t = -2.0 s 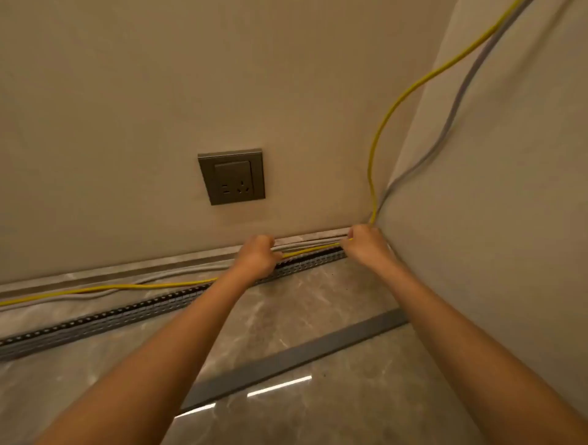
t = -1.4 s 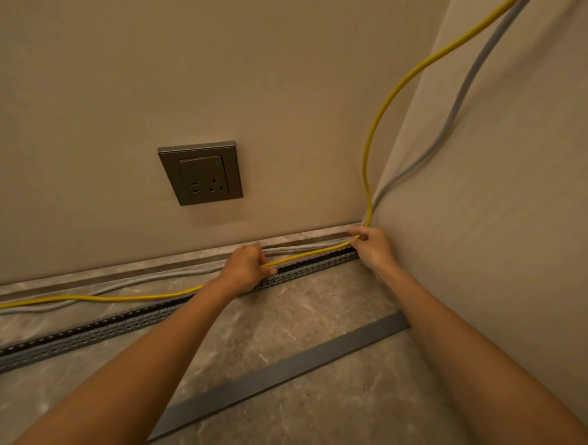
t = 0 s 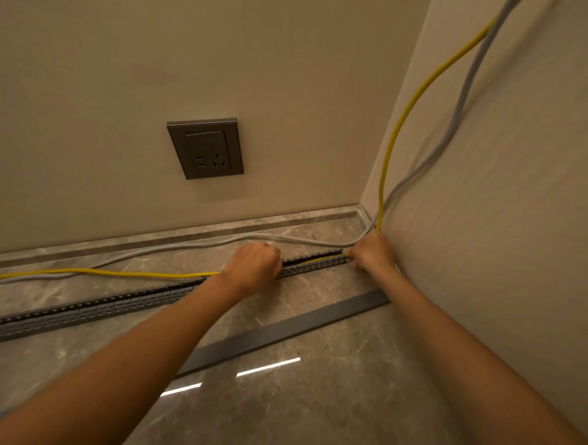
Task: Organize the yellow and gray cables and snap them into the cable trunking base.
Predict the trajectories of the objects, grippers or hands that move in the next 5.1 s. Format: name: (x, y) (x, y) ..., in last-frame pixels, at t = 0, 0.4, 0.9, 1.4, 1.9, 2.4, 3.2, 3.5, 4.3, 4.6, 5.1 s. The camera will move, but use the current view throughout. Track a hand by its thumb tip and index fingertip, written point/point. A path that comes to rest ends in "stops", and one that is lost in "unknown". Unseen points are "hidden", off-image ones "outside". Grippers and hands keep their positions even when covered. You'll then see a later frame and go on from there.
yellow cable: (308, 262) (302, 263) (298, 265) (210, 278) (223, 277) (213, 279) (232, 276) (236, 274) (141, 295) (158, 296) (209, 287)
gray cable: (299, 240) (308, 241) (307, 258) (313, 267) (308, 268) (307, 270) (233, 276) (229, 273) (229, 279) (236, 282) (285, 277)
slotted gray cable trunking base: (179, 294) (179, 294) (186, 292) (182, 297) (175, 298) (166, 301) (116, 313) (112, 308) (122, 309) (129, 309) (148, 307)
left hand: (278, 253)/(268, 259) (272, 235)/(271, 234) (276, 268)/(281, 257) (280, 280)/(279, 266) (258, 316)/(268, 285) (272, 272)/(274, 268) (218, 281)/(206, 282) (221, 272)/(211, 274) (217, 279)/(216, 272) (223, 277)/(231, 269) (257, 289)/(271, 271)
right hand: (352, 247)/(351, 253) (348, 241)/(345, 242) (347, 238)/(347, 249) (351, 249)/(350, 260) (348, 250)/(348, 257) (352, 261)/(347, 260) (255, 281)/(250, 262) (255, 278)/(255, 260) (262, 275)/(255, 268) (263, 276)/(255, 273) (331, 275)/(323, 257)

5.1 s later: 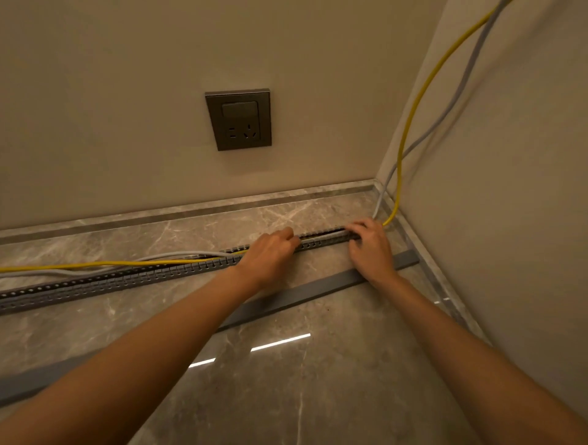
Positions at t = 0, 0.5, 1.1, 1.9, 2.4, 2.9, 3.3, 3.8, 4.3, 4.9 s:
yellow cable: (241, 253) (246, 252) (325, 238) (324, 231) (265, 245) (194, 260) (193, 264) (127, 272) (142, 272) (93, 270)
gray cable: (317, 239) (331, 236) (334, 236) (331, 232) (270, 246) (197, 254) (201, 257) (204, 262) (215, 261) (183, 262)
slotted gray cable trunking base: (188, 270) (201, 267) (209, 266) (208, 261) (156, 274) (101, 284) (98, 287) (106, 286) (116, 284) (89, 286)
left hand: (287, 254)/(298, 238) (295, 247)/(304, 232) (295, 235)/(300, 234) (295, 245)/(301, 233) (223, 242)/(226, 227) (178, 257)/(173, 247) (164, 288)/(166, 272) (170, 293)/(173, 281) (193, 265)/(201, 251) (150, 248)/(160, 245)
right hand: (355, 241)/(346, 225) (371, 239)/(363, 219) (376, 227)/(369, 228) (373, 235)/(370, 229) (308, 241)/(300, 230) (219, 258)/(211, 248) (221, 254)/(220, 238) (219, 257)/(223, 250) (219, 256)/(225, 255) (218, 250)/(221, 250)

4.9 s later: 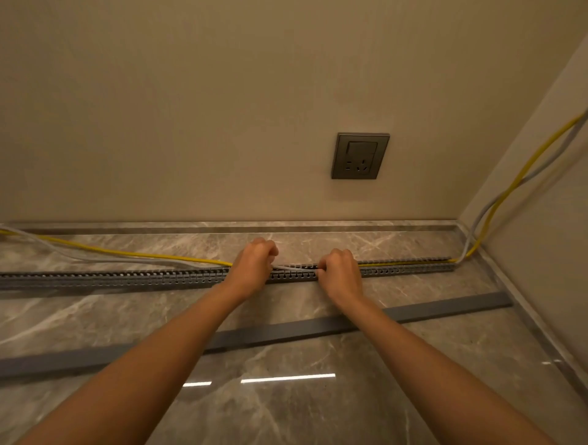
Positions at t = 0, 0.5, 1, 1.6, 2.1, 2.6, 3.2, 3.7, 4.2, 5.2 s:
yellow cable: (221, 263) (234, 268) (236, 261) (167, 264) (156, 264) (177, 266) (175, 267) (174, 268) (169, 266) (167, 267)
gray cable: (289, 269) (246, 266) (241, 257) (246, 257) (250, 260) (254, 264) (203, 265) (206, 267) (177, 261) (171, 259)
slotted gray cable trunking base: (216, 276) (205, 280) (213, 269) (217, 270) (230, 272) (237, 271) (252, 271) (255, 270) (236, 272) (166, 270)
left hand: (267, 252)/(272, 251) (220, 270)/(225, 269) (219, 253)/(218, 253) (223, 266)/(235, 259) (226, 259)/(235, 257) (233, 258)/(236, 258) (254, 267)/(254, 261) (255, 267)/(256, 261) (221, 262)/(231, 252) (163, 259)/(146, 259)
right hand: (320, 263)/(320, 264) (244, 272)/(247, 259) (247, 263)/(251, 252) (249, 265)/(253, 254) (268, 269)/(267, 255) (269, 268)/(268, 253) (308, 273)/(298, 261) (310, 263)/(304, 263) (281, 263)/(273, 251) (180, 271)/(184, 253)

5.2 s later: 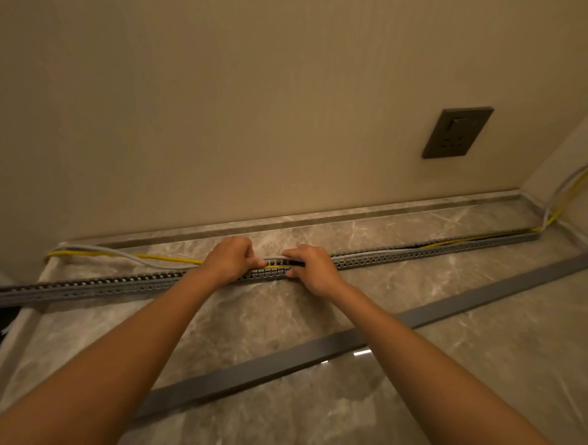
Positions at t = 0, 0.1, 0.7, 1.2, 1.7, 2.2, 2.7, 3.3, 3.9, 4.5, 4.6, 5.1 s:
yellow cable: (271, 267) (272, 267) (268, 264) (208, 268) (195, 263) (198, 261) (197, 256) (198, 263) (201, 271) (199, 272) (197, 273) (139, 257)
gray cable: (274, 259) (272, 258) (269, 261) (277, 266) (272, 266) (198, 269) (202, 254) (202, 258) (202, 262) (204, 260) (204, 261) (133, 262)
slotted gray cable trunking base: (271, 271) (270, 270) (267, 267) (272, 267) (270, 262) (276, 263) (285, 266) (287, 264) (294, 263) (297, 261) (297, 261) (292, 265)
left hand: (265, 260)/(250, 262) (264, 259)/(250, 258) (244, 285)/(243, 276) (254, 264)/(255, 260) (241, 264)/(252, 251) (183, 262)/(176, 265) (187, 258)/(169, 261) (164, 267)/(173, 262) (155, 307)/(162, 296) (153, 306)/(171, 287) (156, 293)/(176, 272) (104, 247)/(117, 234)
right hand: (287, 270)/(281, 251) (289, 269)/(280, 252) (289, 266)/(281, 250) (306, 281)/(298, 275) (298, 262)/(289, 259) (214, 268)/(216, 261) (216, 255)/(213, 258) (216, 263)/(216, 257) (227, 266)/(214, 266) (223, 267)/(216, 262) (220, 266)/(216, 262) (151, 262)/(163, 252)

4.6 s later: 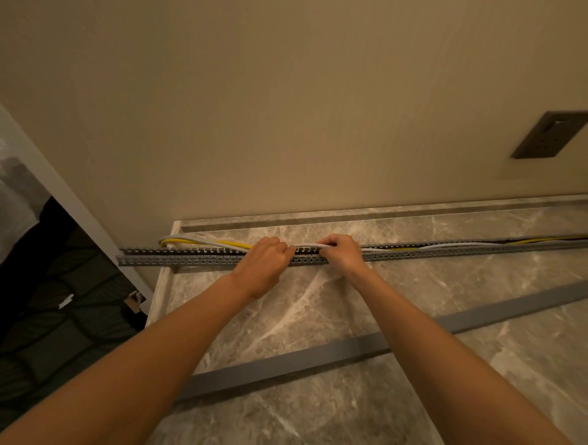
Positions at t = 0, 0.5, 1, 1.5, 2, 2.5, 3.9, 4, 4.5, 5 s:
yellow cable: (301, 255) (252, 238) (188, 237) (184, 234) (201, 224) (197, 227) (157, 229) (151, 236) (149, 228) (163, 241)
gray cable: (308, 245) (247, 242) (189, 235) (181, 230) (182, 236) (178, 244) (149, 245) (145, 245) (150, 245) (157, 247)
slotted gray cable trunking base: (354, 254) (349, 258) (349, 258) (349, 258) (349, 258) (349, 258) (337, 257) (337, 257) (333, 254) (341, 256)
left hand: (267, 271)/(285, 253) (225, 226)/(231, 216) (171, 243)/(175, 236) (169, 239)/(153, 237) (159, 244)/(139, 245) (142, 243)/(142, 244) (140, 244)/(140, 250) (143, 241)/(132, 246) (124, 230)/(112, 234) (127, 247)/(130, 259)
right hand: (321, 251)/(314, 247) (266, 242)/(270, 235) (201, 229)/(215, 241) (200, 223)/(211, 245) (213, 225)/(217, 232) (213, 224)/(219, 230) (155, 235)/(153, 234) (151, 241)/(157, 238) (159, 238)/(173, 242) (174, 249)/(183, 250)

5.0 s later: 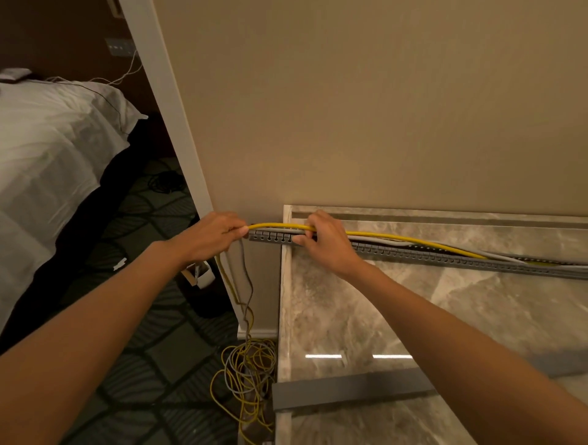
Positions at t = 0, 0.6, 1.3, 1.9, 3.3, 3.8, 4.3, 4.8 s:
yellow cable: (283, 226) (305, 231) (345, 236) (378, 240) (434, 255) (449, 255) (462, 258) (501, 267)
gray cable: (280, 232) (305, 237) (345, 242) (379, 244) (435, 254) (450, 257) (463, 257) (504, 263)
slotted gray cable trunking base: (413, 256) (430, 257) (451, 259) (465, 261) (498, 265) (506, 265) (510, 266) (505, 268)
left hand: (246, 228)/(244, 240) (268, 209)/(261, 212) (302, 229)/(312, 231) (334, 239)/(326, 231) (410, 246)/(403, 243) (427, 250)/(421, 252) (442, 250)/(433, 246) (482, 256)/(471, 249)
right hand: (293, 235)/(309, 239) (317, 232)/(321, 234) (374, 234)/(369, 233) (408, 240)/(404, 239) (433, 248)/(460, 253) (452, 252)/(450, 250) (470, 256)/(460, 254) (504, 257)/(506, 261)

